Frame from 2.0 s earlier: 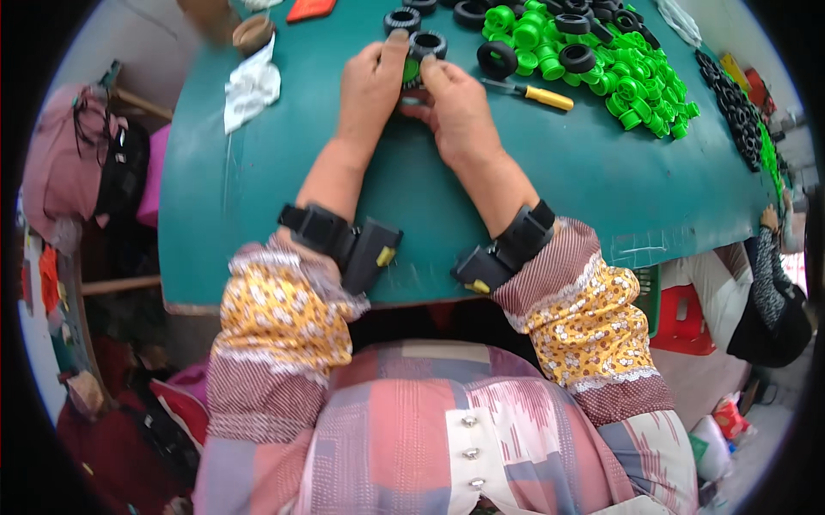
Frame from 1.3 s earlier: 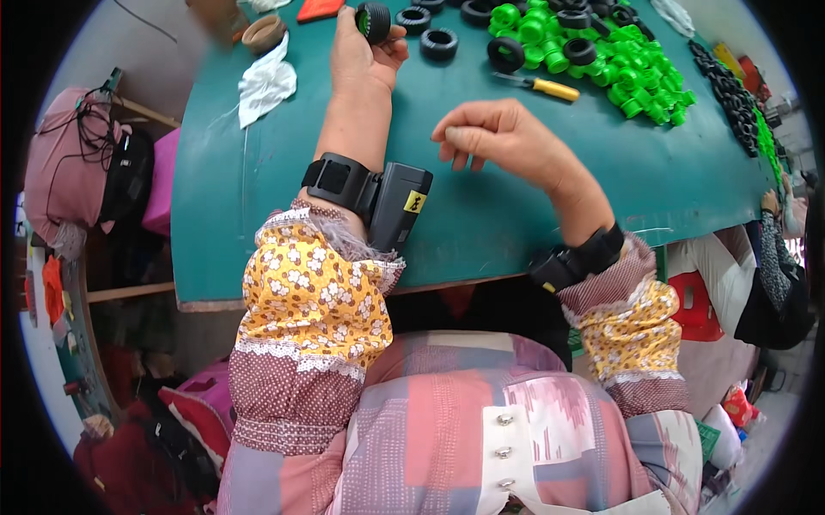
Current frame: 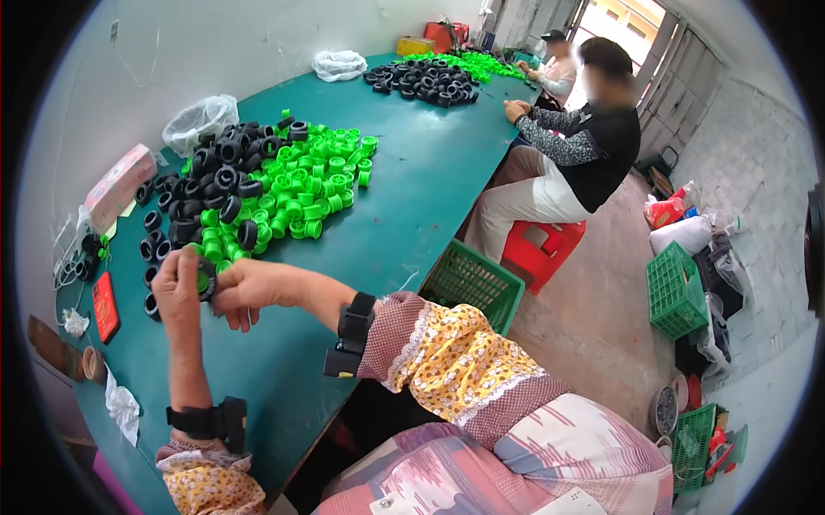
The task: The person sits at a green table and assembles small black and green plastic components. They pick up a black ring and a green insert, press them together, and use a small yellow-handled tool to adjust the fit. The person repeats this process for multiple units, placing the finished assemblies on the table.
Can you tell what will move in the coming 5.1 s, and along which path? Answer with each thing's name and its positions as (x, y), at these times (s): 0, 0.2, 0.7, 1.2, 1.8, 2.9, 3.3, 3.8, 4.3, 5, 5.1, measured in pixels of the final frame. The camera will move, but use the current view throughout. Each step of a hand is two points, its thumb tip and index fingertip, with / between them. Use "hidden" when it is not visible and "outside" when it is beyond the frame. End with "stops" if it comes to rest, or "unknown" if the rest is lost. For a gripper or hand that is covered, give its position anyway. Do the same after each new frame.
black rubber tire: (202, 278) (223, 199) (275, 256) (189, 340) (175, 335) (188, 321) (168, 331) (175, 337) (180, 334) (165, 346) (168, 346)
green plastic wheel hub: hidden hidden (280, 242) (182, 336) (174, 336) (187, 321) (167, 332) (175, 338) (180, 335) (165, 350) (168, 349)
left hand: (193, 244)/(202, 258) (215, 167)/(220, 187) (266, 213)/(269, 229) (146, 318)/(167, 327) (145, 320)/(163, 332) (165, 309)/(172, 326) (145, 320)/(164, 336) (148, 322)/(164, 337) (154, 320)/(165, 335) (130, 339)/(162, 347) (134, 332)/(162, 347)
right hand: (224, 299)/(227, 310) (281, 152)/(275, 167) (289, 211)/(285, 227) (176, 319)/(193, 333) (168, 321)/(176, 336) (179, 299)/(179, 323) (169, 317)/(169, 332) (169, 320)/(172, 342) (174, 315)/(174, 337) (163, 338)/(165, 341) (161, 340)/(165, 341)

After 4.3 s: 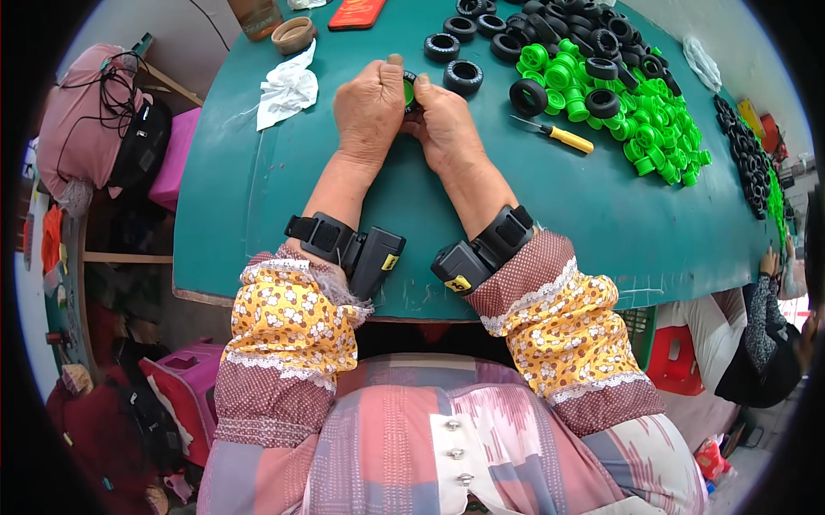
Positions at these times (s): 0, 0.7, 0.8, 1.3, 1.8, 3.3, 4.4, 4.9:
black rubber tire: (409, 93) (382, 87) (386, 90) (399, 96) (400, 108) (422, 100) (411, 82) (423, 90)
green plastic wheel hub: (407, 93) (378, 90) (382, 91) (397, 98) (398, 109) (420, 97) (416, 85) (429, 94)
left hand: (397, 58)/(391, 79) (351, 50)/(375, 85) (364, 48)/(375, 86) (386, 52)/(385, 83) (384, 61)/(385, 89) (404, 65)/(403, 84) (409, 57)/(399, 76) (440, 101)/(440, 106)
right hand: (420, 74)/(398, 89) (390, 79)/(386, 83) (386, 78)/(385, 84) (406, 76)/(392, 92) (394, 78)/(389, 101) (428, 73)/(416, 95) (428, 69)/(407, 89) (440, 64)/(427, 82)

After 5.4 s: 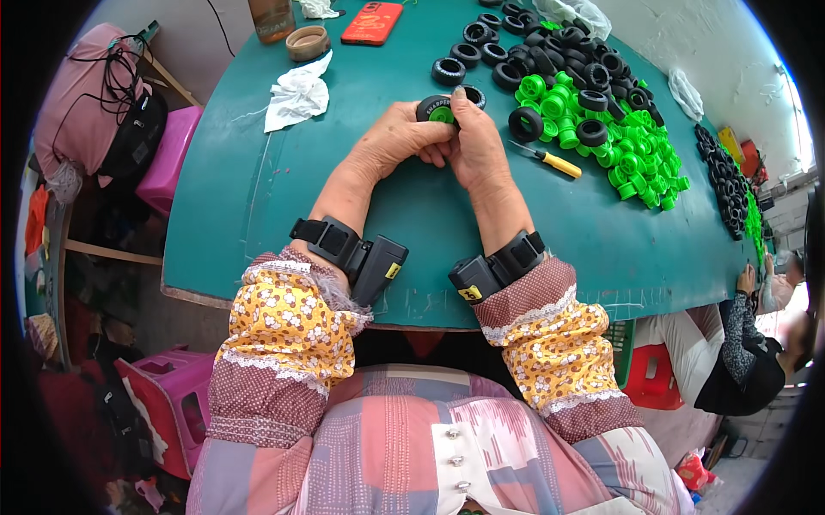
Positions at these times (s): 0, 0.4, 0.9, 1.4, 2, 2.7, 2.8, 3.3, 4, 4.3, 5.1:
black rubber tire: (437, 112) (442, 117) (425, 99) (429, 112) (442, 117) (447, 115) (443, 120) (442, 115) (442, 108) (448, 116) (455, 130)
green plastic wheel hub: (441, 116) (447, 120) (426, 100) (432, 113) (446, 121) (448, 117) (446, 121) (445, 118) (442, 108) (448, 116) (455, 130)
left hand: (453, 128)/(450, 133) (459, 132)/(453, 140) (440, 102)/(435, 102) (450, 124)/(446, 125) (461, 132)/(457, 132) (449, 114)/(447, 113) (454, 129)/(451, 124) (460, 127)/(461, 129) (457, 115)/(461, 115) (447, 102)/(449, 111) (464, 141)/(457, 140)
right hand: (461, 88)/(438, 104) (462, 90)/(443, 107) (448, 91)/(433, 96) (448, 93)/(430, 104) (456, 94)/(441, 105) (465, 100)/(451, 109) (462, 102)/(448, 108) (459, 98)/(438, 103) (471, 95)/(447, 99) (468, 106)/(450, 110) (474, 111)/(458, 124)

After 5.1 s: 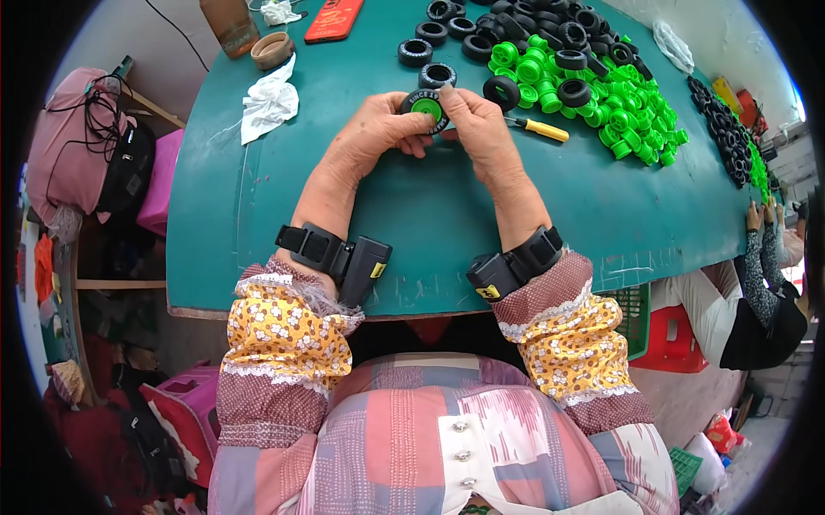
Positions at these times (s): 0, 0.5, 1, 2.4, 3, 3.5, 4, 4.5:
black rubber tire: (425, 111) (431, 111) (407, 90) (423, 94) (387, 92) (392, 83) (381, 89) (389, 100)
green plastic wheel hub: (425, 111) (435, 114) (410, 90) (432, 91) (388, 92) (392, 83) (384, 88) (393, 103)
yellow-handled screwdriver: (535, 126) (535, 126) (535, 126) (535, 126) (535, 126) (515, 128) (458, 124) (458, 138)
left hand: (435, 120)/(430, 121) (444, 122)/(441, 120) (415, 83)/(423, 92) (410, 79)/(420, 88) (388, 87)/(394, 85) (391, 87)/(398, 74) (394, 88)/(397, 69) (411, 107)/(407, 89)
right hand: (441, 88)/(429, 104) (453, 87)/(432, 99) (446, 87)/(427, 92) (418, 112)/(440, 94) (435, 113)/(437, 105) (521, 139)/(524, 131) (440, 96)/(428, 72) (433, 109)/(416, 88)

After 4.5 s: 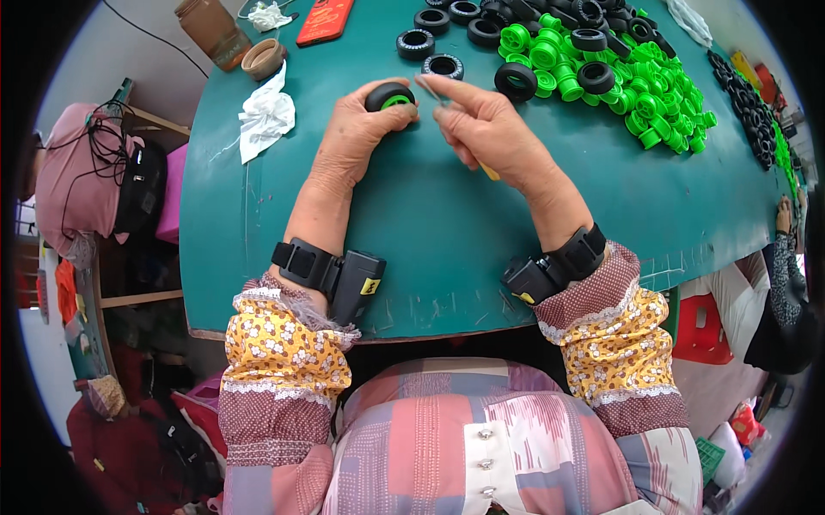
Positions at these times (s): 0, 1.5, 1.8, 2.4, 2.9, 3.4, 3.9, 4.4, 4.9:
black rubber tire: (391, 102) (392, 101) (398, 103) (408, 106) (420, 109) (418, 110) (416, 95) stops
green plastic wheel hub: (396, 104) (398, 107) (403, 111) (412, 114) (422, 117) (420, 118) (420, 102) stops
yellow-handled screwdriver: (469, 142) (414, 109) (413, 112) (463, 163) (471, 158) (433, 122) (470, 156) (438, 111) (468, 160)
left hand: (415, 107)/(410, 87) (407, 110)/(405, 86) (406, 110)/(406, 81) (419, 117)/(414, 87) (427, 118)/(423, 92) (428, 122)/(421, 105) (432, 102)/(427, 81) (431, 119)/(426, 100) (431, 111)/(427, 87)
right hand: (438, 110)/(418, 86) (431, 127)/(416, 107) (430, 126)/(416, 108) (435, 122)/(422, 90) (443, 121)/(428, 93) (439, 127)/(425, 102) (444, 115)/(433, 95) stops

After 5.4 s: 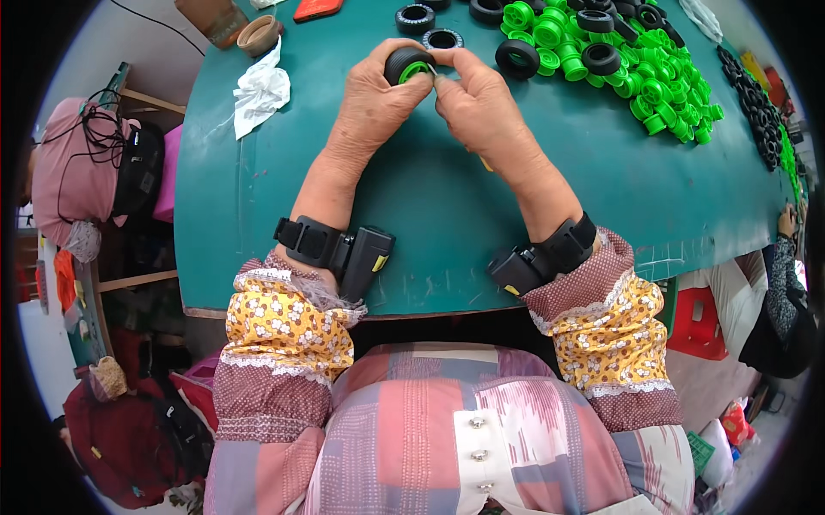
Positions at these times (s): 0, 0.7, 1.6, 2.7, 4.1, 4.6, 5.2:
black rubber tire: (410, 68) (416, 75) (422, 75) (416, 75) (418, 77) (438, 78) (444, 78)
green plastic wheel hub: (415, 73) (419, 80) (425, 80) (422, 80) (419, 77) (440, 79) (447, 80)
yellow-handled screwdriver: (464, 130) (436, 80) (438, 79) (434, 79) (497, 80) (478, 60) (478, 60)
left hand: (427, 76)/(424, 56) (431, 86)/(423, 80) (434, 85)/(428, 73) (432, 88)/(425, 82) (423, 74)/(431, 69) (438, 82)/(444, 61) (441, 71)/(448, 59)
right hand: (444, 86)/(430, 69) (444, 87)/(434, 67) (444, 86)/(437, 65) (440, 86)/(433, 66) (505, 80)/(503, 63) (454, 84)/(450, 76) (457, 81)/(455, 67)

